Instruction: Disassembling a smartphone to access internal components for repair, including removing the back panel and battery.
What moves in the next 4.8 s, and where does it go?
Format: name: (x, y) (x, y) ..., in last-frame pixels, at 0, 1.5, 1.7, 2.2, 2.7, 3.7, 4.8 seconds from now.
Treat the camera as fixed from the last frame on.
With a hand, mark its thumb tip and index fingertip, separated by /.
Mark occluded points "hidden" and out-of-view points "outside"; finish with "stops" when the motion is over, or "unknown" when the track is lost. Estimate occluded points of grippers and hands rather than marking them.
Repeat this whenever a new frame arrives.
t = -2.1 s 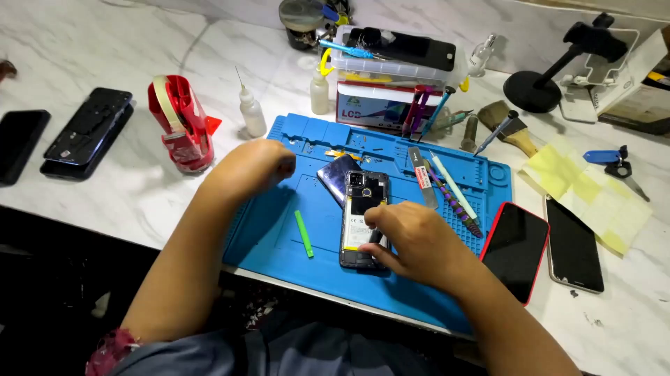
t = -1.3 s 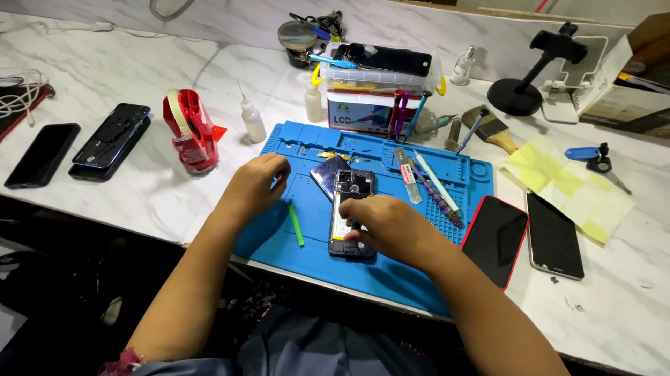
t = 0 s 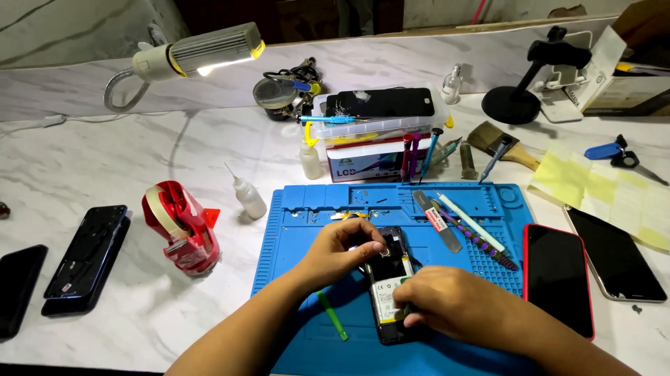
dark grey precision screwdriver: (403, 310) (415, 269) (414, 269) (403, 266) (407, 264) (449, 260) (374, 291)
opened smartphone with exposed battery: (393, 284) (378, 260) stops
left hand: (381, 247)/(381, 245) (385, 245)/(378, 263) (387, 246)/(378, 263) (387, 242)/(382, 259) (383, 238)/(382, 251) (381, 245)/(389, 250) (361, 220)/(371, 229)
right hand: (404, 322)/(401, 304) (410, 282)/(431, 267) (410, 280)/(432, 272) (405, 276)/(419, 261) (397, 268)/(426, 264) (429, 256)/(430, 244) (367, 300)/(387, 289)

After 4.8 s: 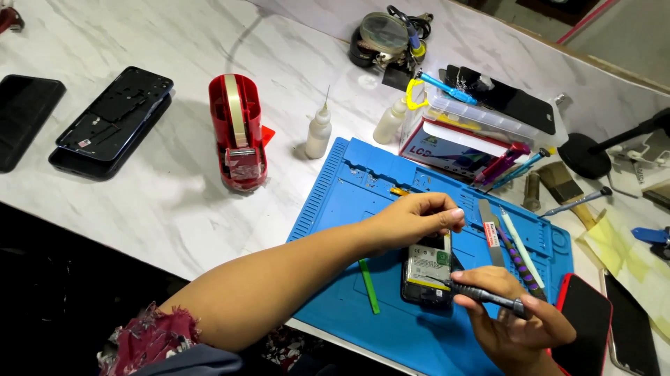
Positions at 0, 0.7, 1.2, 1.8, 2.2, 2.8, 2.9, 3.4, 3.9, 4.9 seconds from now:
dark grey precision screwdriver: (484, 296) (451, 298) (439, 292) (430, 295) (436, 298) (440, 294) (451, 300) (460, 302) (438, 287) (439, 298)
opened smartphone with exposed battery: (428, 257) (429, 256) (430, 257) (433, 257) (437, 256) (443, 256) (445, 259) (444, 260) (442, 257) (446, 252)
left hand: (462, 215)/(461, 226) (457, 212)/(454, 226) (458, 216)/(454, 227) (459, 215)/(456, 227) (459, 215)/(456, 226) (459, 216)/(457, 226) (460, 217)/(457, 228) (458, 223)/(453, 233) (455, 202)/(465, 150) (435, 255)/(434, 252)
right hand: (460, 298)/(518, 303) (433, 311)/(474, 292) (423, 304)/(460, 288) (423, 307)/(446, 288) (427, 309)/(449, 295) (427, 306)/(454, 278) (420, 307)/(461, 283) (438, 311)/(461, 277) (429, 302)/(461, 264) (442, 309)/(457, 286)

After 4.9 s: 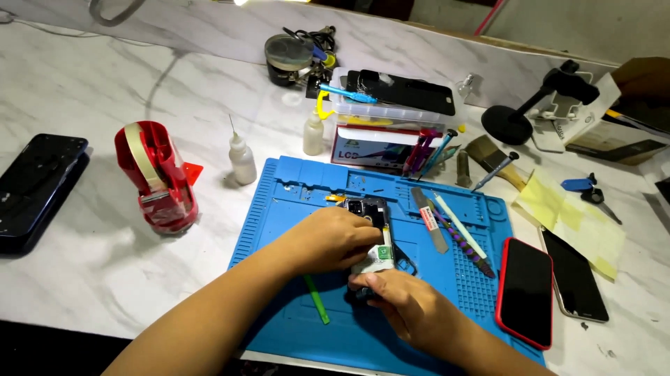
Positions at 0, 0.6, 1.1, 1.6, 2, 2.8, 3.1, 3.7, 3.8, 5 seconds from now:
dark grey precision screwdriver: (363, 291) (370, 298) (382, 286) (316, 298) (317, 278) (310, 276) (315, 278) (375, 253) (381, 247) (462, 225)
opened smartphone with exposed battery: (372, 245) (372, 249) (369, 249) (367, 249) (368, 247) (369, 247) (369, 246) (366, 250) (367, 253) (410, 239)
left hand: (366, 250)/(364, 248) (367, 246)/(367, 243) (342, 216)/(337, 217) (338, 198)/(330, 201) (338, 198)/(333, 198) (342, 199)/(332, 203) (341, 198)/(333, 202) (353, 207)/(358, 212) (353, 205)/(360, 214) (381, 239)/(382, 236)
right hand: (374, 302)/(370, 276) (364, 312)/(373, 293) (374, 306)/(392, 273) (345, 328)/(329, 315) (344, 301)/(329, 293) (337, 298)/(316, 288) (341, 300)/(325, 291) (385, 271)/(375, 252) (395, 261)/(386, 245) (475, 218)/(473, 210)

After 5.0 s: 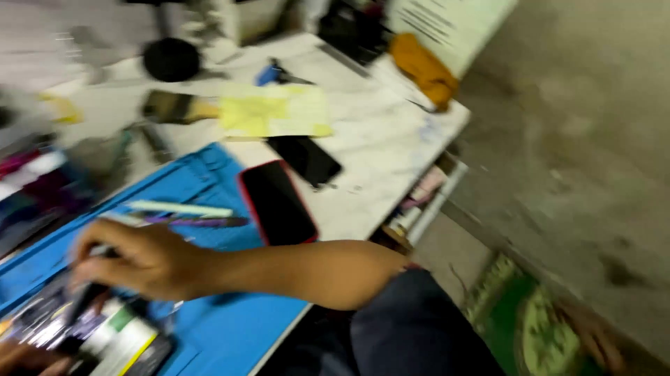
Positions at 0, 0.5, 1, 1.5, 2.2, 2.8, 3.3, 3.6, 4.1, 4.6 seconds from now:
dark grey precision screwdriver: (86, 292) (44, 316) outside outside outside outside outside outside outside outside
opened smartphone with exposed battery: (99, 334) (67, 366) outside outside outside outside outside outside outside outside
right hand: (85, 274)/(80, 264) (249, 183)/(254, 156) (129, 232)/(131, 181) outside outside outside outside outside outside outside

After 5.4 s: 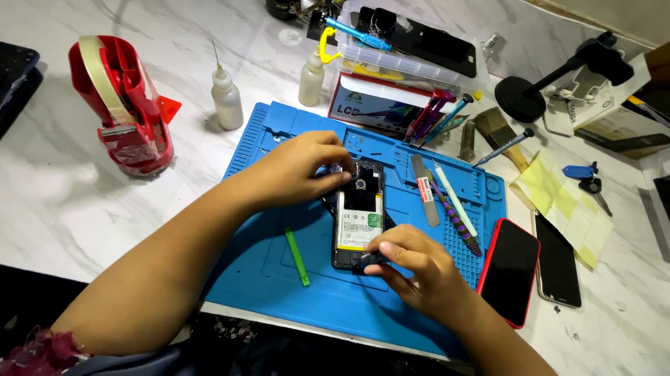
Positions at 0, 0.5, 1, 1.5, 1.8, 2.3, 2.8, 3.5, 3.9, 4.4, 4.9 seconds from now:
dark grey precision screwdriver: (368, 260) (372, 255) (374, 256) (376, 262) (370, 265) (361, 266) (364, 270) (402, 251) (448, 230) (434, 225) (411, 233)
opened smartphone with exposed battery: (359, 215) (359, 219) (359, 219) (359, 219) (360, 223) (359, 219) (366, 215) (369, 227) (369, 223) (367, 223) (363, 221)
left hand: (345, 176)/(347, 174) (265, 207)/(275, 196) (257, 212)/(272, 191) (262, 200)/(279, 196) (301, 199)/(321, 190) (325, 202)/(334, 196) (326, 203)/(341, 202) (356, 221)/(364, 220) (371, 229)/(387, 206) (370, 232)/(384, 205) (369, 234)/(386, 211)
right hand: (373, 270)/(382, 247) (376, 273)/(383, 239) (375, 272)/(385, 243) (371, 281)/(382, 246) (361, 281)/(373, 251) (363, 275)/(366, 255) (355, 277)/(366, 257) (380, 257)/(404, 233) (419, 238)/(490, 220) (405, 238)/(466, 213) (390, 245)/(436, 225)

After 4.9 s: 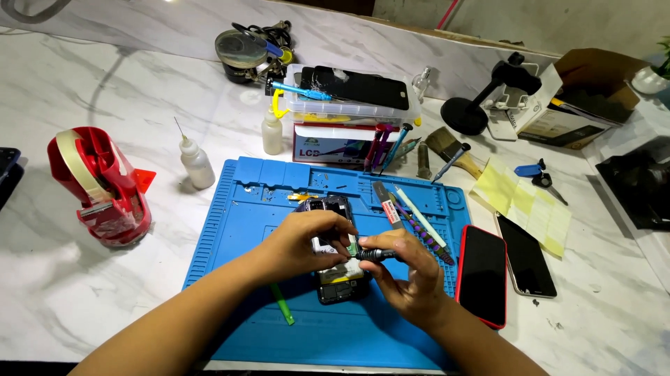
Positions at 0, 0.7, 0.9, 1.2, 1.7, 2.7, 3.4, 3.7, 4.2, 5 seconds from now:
dark grey precision screwdriver: (375, 254) (376, 260) (376, 260) (372, 263) (370, 262) (375, 255) (385, 248) (402, 239) (398, 255) (398, 261)
opened smartphone with exposed battery: (335, 251) (337, 250) (339, 249) (339, 250) (339, 249) (329, 257) (335, 267) (335, 265) (334, 267) (342, 260)
left hand: (345, 262)/(355, 238) (327, 222)/(328, 207) (321, 210)/(322, 199) (318, 210)/(321, 200) (316, 209)/(320, 202) (311, 206)/(315, 200) (312, 209)/(318, 201) stops
right hand: (361, 268)/(391, 243) (367, 266)/(374, 237) (366, 269)/(370, 240) (366, 269)/(364, 247) (362, 265)/(358, 244) (374, 276)/(368, 236) (380, 274)/(374, 221) (386, 264)/(396, 227) (389, 272)/(397, 250) (381, 278)/(399, 253)

